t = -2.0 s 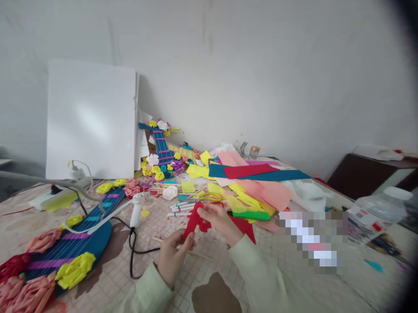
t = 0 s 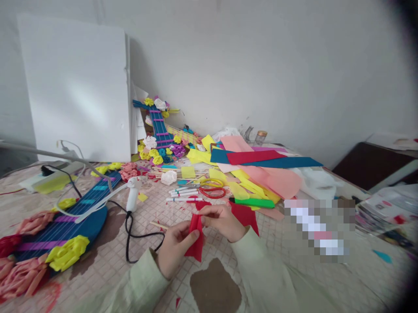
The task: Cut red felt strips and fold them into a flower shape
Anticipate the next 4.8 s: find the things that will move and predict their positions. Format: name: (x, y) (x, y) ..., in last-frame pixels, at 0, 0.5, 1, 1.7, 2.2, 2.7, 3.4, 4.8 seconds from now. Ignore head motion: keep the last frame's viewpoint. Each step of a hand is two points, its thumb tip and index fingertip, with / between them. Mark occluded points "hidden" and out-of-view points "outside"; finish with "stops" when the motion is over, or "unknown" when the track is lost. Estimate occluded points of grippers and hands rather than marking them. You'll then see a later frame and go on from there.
left hand: (200, 230)/(203, 230) (198, 225)/(196, 225) (195, 222)/(197, 227) (192, 222)/(195, 225) (195, 223)/(197, 227) (196, 225)/(197, 232) (195, 223)/(195, 230) (197, 227)/(197, 232)

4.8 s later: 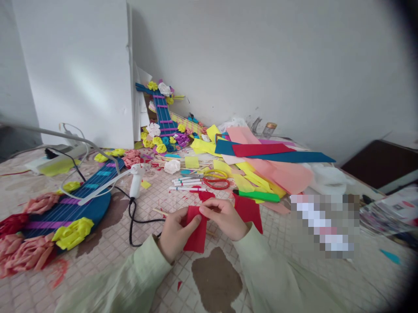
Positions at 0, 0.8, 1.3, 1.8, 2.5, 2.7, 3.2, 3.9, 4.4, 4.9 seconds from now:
small red felt strip: (195, 230) (196, 228) (194, 226) (193, 225) (198, 233) (197, 232) (199, 228) (202, 229) (201, 229) (204, 232)
left hand: (200, 217)/(200, 221) (200, 214)/(198, 219) (198, 212)/(196, 219) (196, 210)/(194, 214) (202, 219)/(200, 224) (202, 217)/(201, 222) (195, 211)/(192, 209) (195, 214)/(199, 215) (192, 205)/(194, 211) (195, 208)/(195, 213)

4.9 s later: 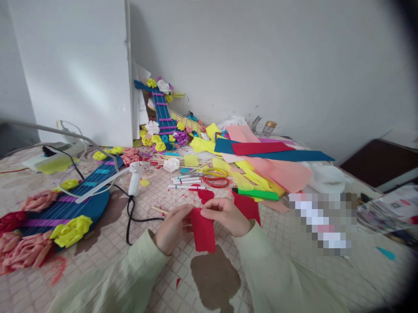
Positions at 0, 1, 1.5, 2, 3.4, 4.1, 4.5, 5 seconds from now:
right hand: (201, 213)/(201, 216) (201, 215)/(202, 220) (200, 217)/(202, 219) (199, 216)/(203, 220) (201, 219)/(206, 221) stops

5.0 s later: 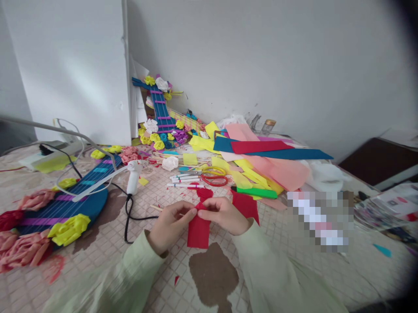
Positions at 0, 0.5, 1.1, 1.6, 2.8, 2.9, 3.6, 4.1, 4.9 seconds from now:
small red felt strip: (199, 228) (198, 228) (198, 230) (201, 225) (197, 222) (197, 218) (197, 222) (191, 220) (190, 217)
left hand: (197, 211)/(198, 214) (198, 214)/(199, 219) (197, 215)/(198, 218) (194, 212)/(195, 217) (197, 218)/(196, 222) (196, 216)/(195, 219) (200, 218)/(199, 227) (196, 211)/(197, 220) (195, 208)/(194, 214)
right hand: (199, 214)/(205, 218) (199, 210)/(197, 213) (198, 212)/(196, 215) (203, 205)/(203, 207) (199, 214)/(199, 212) (200, 210)/(200, 209) (200, 206)/(200, 206) (202, 204)/(202, 204) (202, 212)/(192, 207)

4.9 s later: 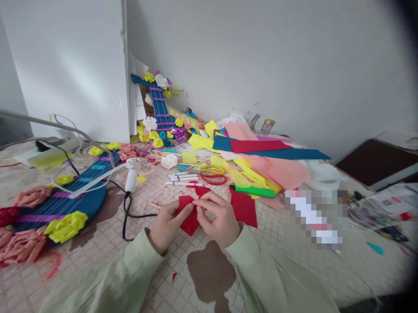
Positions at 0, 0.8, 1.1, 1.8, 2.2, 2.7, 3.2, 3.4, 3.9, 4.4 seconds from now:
right hand: (201, 210)/(190, 205) (196, 206)/(196, 206) (196, 206)/(195, 206) (196, 206)/(196, 205) (195, 208)/(194, 209) (195, 207)/(194, 210) stops

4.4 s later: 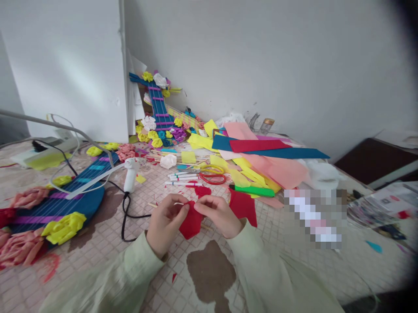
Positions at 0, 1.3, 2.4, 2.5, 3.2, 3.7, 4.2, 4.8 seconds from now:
small red felt strip: (191, 220) (196, 222) (198, 224) (197, 221) (196, 225) stops
left hand: (189, 206)/(186, 204) (192, 208)/(190, 202) (194, 209)/(193, 211) stops
right hand: (195, 207)/(197, 210) (196, 208)/(196, 210) (196, 209)/(196, 213) (196, 209)/(196, 214) (194, 215)/(195, 217) stops

